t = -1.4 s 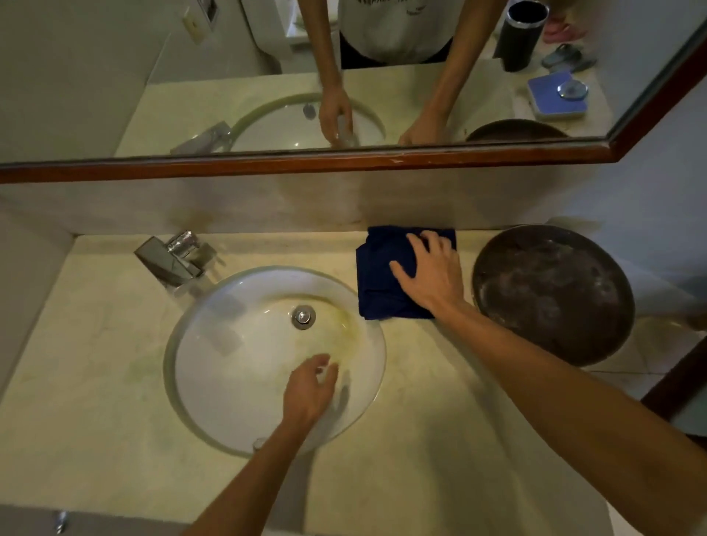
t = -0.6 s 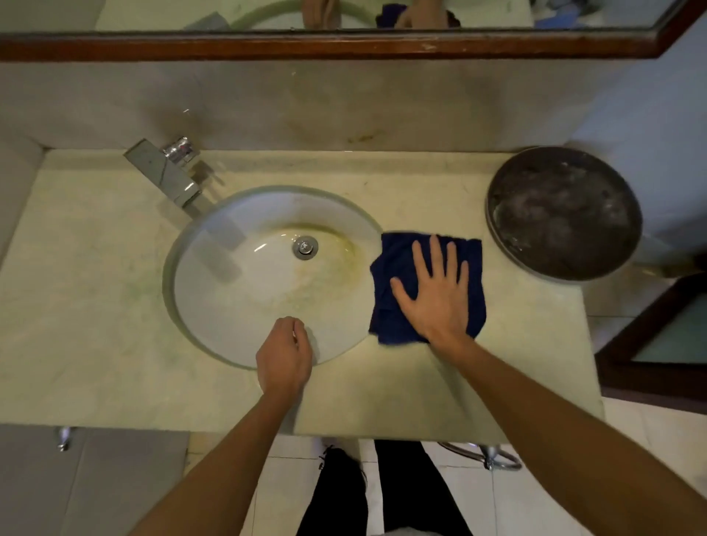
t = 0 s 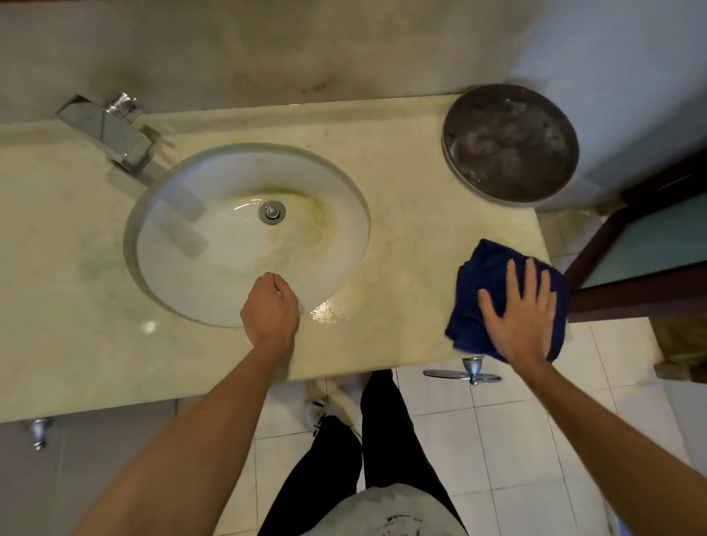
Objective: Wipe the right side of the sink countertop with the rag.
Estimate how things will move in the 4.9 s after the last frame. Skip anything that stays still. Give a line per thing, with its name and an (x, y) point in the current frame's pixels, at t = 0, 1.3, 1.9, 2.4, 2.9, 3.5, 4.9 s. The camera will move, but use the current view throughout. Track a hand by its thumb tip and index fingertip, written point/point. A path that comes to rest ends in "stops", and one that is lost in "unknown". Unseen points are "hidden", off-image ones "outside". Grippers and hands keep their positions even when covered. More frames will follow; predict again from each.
dark blue rag: (506, 301) (390, 328) (472, 315) (470, 236) (396, 166) (363, 132) (412, 256)
left hand: (272, 280)/(280, 295) (237, 273)/(252, 280) (443, 281)/(431, 248) (438, 223)/(448, 207) (374, 240)/(372, 209) (284, 273)/(289, 274) (282, 270)/(290, 273)
right hand: (483, 292)/(511, 266) (365, 340)/(377, 295) (460, 289)/(465, 255) (469, 230)/(492, 213) (414, 216)/(411, 200) (326, 127)/(341, 110) (374, 258)/(396, 227)

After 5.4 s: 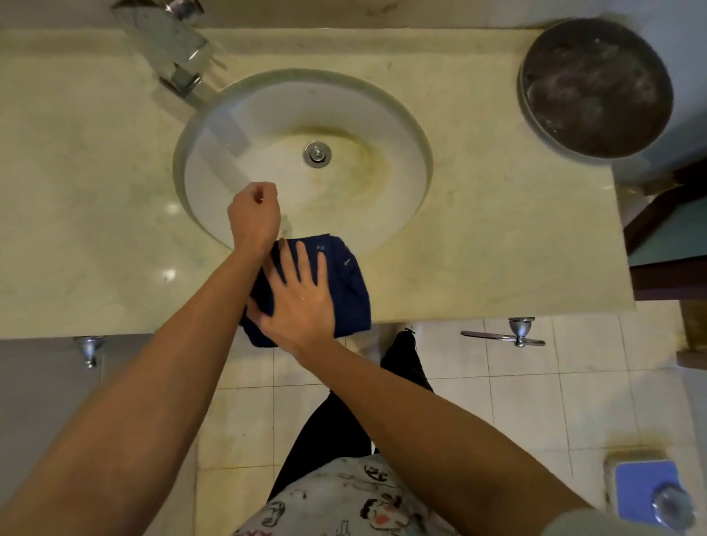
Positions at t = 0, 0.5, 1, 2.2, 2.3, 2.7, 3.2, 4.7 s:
dark blue rag: (309, 290) (485, 279) (469, 155) (481, 120) (480, 125) (461, 142) (478, 135) outside
left hand: (267, 188)/(278, 194) (272, 205)/(282, 229) (277, 204)/(278, 222) (457, 129)/(455, 121) (461, 86)/(458, 76) (451, 127)/(437, 98) (460, 124)/(453, 96) (270, 216)/(273, 231)
right hand: (255, 298)/(273, 254) (448, 284)/(469, 244) (432, 156)/(454, 123) (506, 135)/(505, 123) (513, 92)/(510, 81) (476, 125)/(483, 102) (490, 114)/(497, 95) (282, 24)/outside

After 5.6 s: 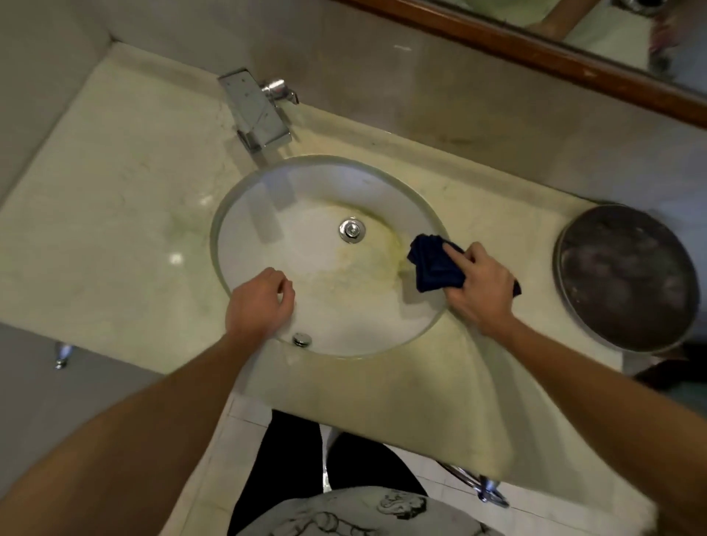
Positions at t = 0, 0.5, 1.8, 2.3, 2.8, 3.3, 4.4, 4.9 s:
dark blue rag: (444, 265) (328, 346) (238, 166) (349, 154) (293, 196) (268, 307) (361, 188) (385, 318)
left hand: (284, 283)/(280, 295) (284, 279)/(284, 292) (215, 263)/(212, 257) (218, 264)/(217, 259) (213, 261)/(213, 258) (208, 260)/(209, 257) (216, 261)/(210, 259) (213, 263)/(209, 260)
right hand: (448, 276)/(447, 247) (336, 367)/(331, 322) (252, 178)/(243, 145) (348, 160)/(357, 159) (299, 199)/(294, 186) (270, 309)/(253, 287) (373, 177)/(356, 156) (407, 342)/(403, 317)

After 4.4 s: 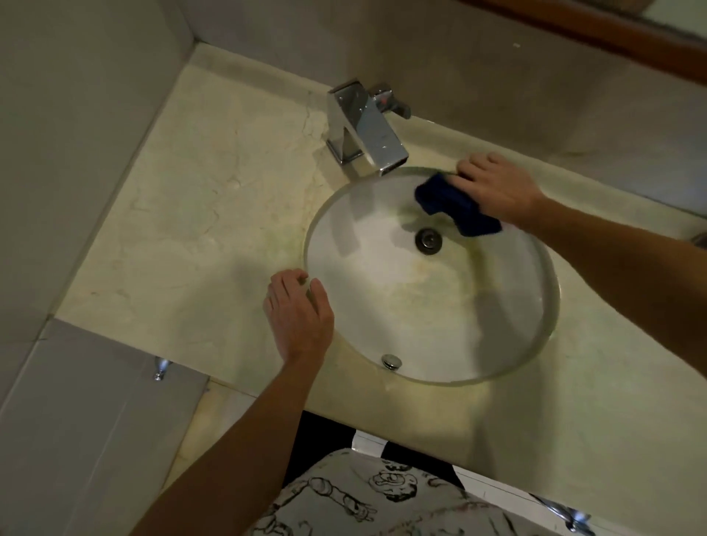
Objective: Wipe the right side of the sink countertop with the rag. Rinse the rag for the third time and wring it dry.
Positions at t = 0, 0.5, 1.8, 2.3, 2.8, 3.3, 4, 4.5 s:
dark blue rag: (455, 204) (478, 344) (355, 245) (388, 223) (388, 196) (404, 234) (390, 244) (366, 217)
left hand: (312, 284)/(304, 280) (308, 285)/(302, 281) (360, 285)/(309, 233) (398, 226)/(385, 201) (394, 210)/(385, 190) (401, 232)/(406, 217) (407, 221)/(396, 219) (387, 206)/(372, 203)
right hand: (471, 194)/(452, 170) (502, 370)/(498, 345) (368, 252)/(360, 243) (431, 185)/(420, 177) (401, 103)/(398, 96) (395, 218)/(382, 238) (375, 259)/(385, 229) (377, 251)/(374, 238)

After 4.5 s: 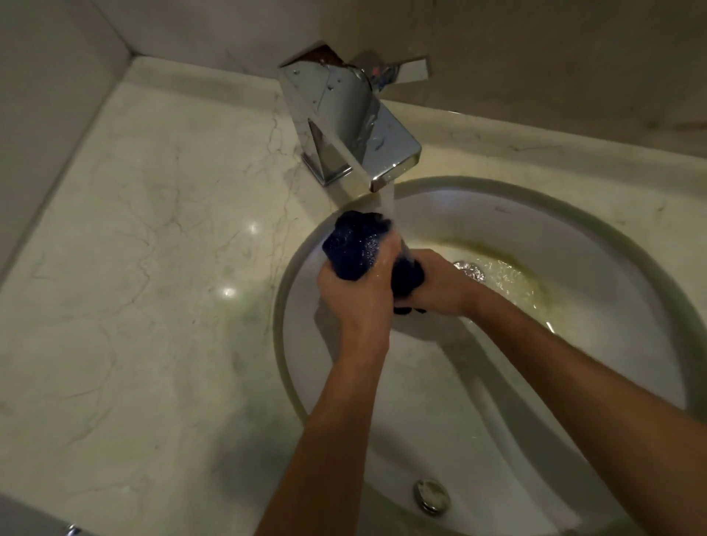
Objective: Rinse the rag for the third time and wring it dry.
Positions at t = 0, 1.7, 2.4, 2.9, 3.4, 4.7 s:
dark blue rag: (370, 256) (441, 313) (466, 290) (508, 312) (456, 323) (458, 327)
left hand: (398, 239)/(375, 236) (418, 273)/(436, 268) (501, 239)/(523, 229) (532, 249)/(584, 248) (470, 270)/(466, 268) (466, 269)/(461, 285)
right hand: (392, 303)/(386, 284) (453, 167)/(436, 179) (475, 288)/(454, 322) (504, 255)/(450, 243) (420, 356)/(438, 364) (436, 357)/(447, 353)

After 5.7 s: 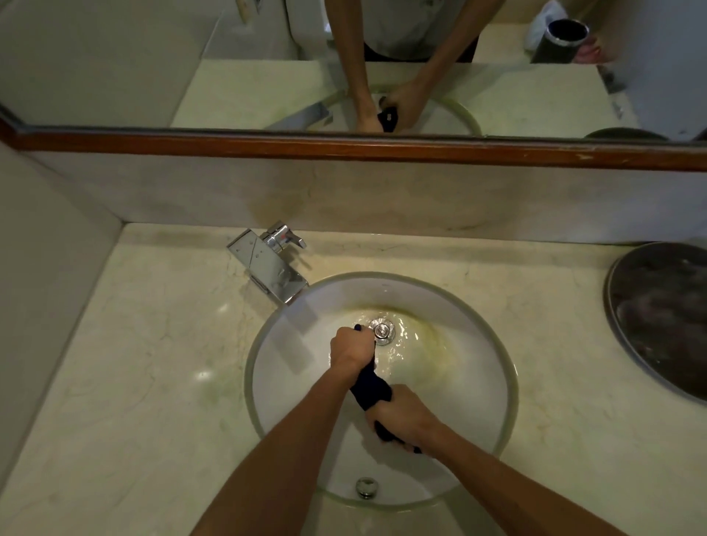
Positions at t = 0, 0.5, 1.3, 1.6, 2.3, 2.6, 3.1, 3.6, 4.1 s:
dark blue rag: (372, 389) (417, 369) (368, 364) (380, 347) (375, 358) (409, 337) (392, 322) (396, 330) (398, 324)
left hand: (361, 330)/(365, 344) (386, 315)/(397, 315) (381, 324)/(377, 338) (376, 343)/(374, 338) (382, 312)/(365, 313) (399, 323)/(404, 344) (403, 315)/(400, 312) (372, 308)/(381, 305) (359, 325)/(333, 287)
right hand: (377, 425)/(379, 426) (420, 377)/(393, 392) (354, 393)/(366, 398) (353, 381)/(365, 387) (369, 378)/(385, 378) (396, 363)/(418, 350) (399, 344)/(414, 309) (415, 319)/(417, 298) (394, 313)/(385, 295)

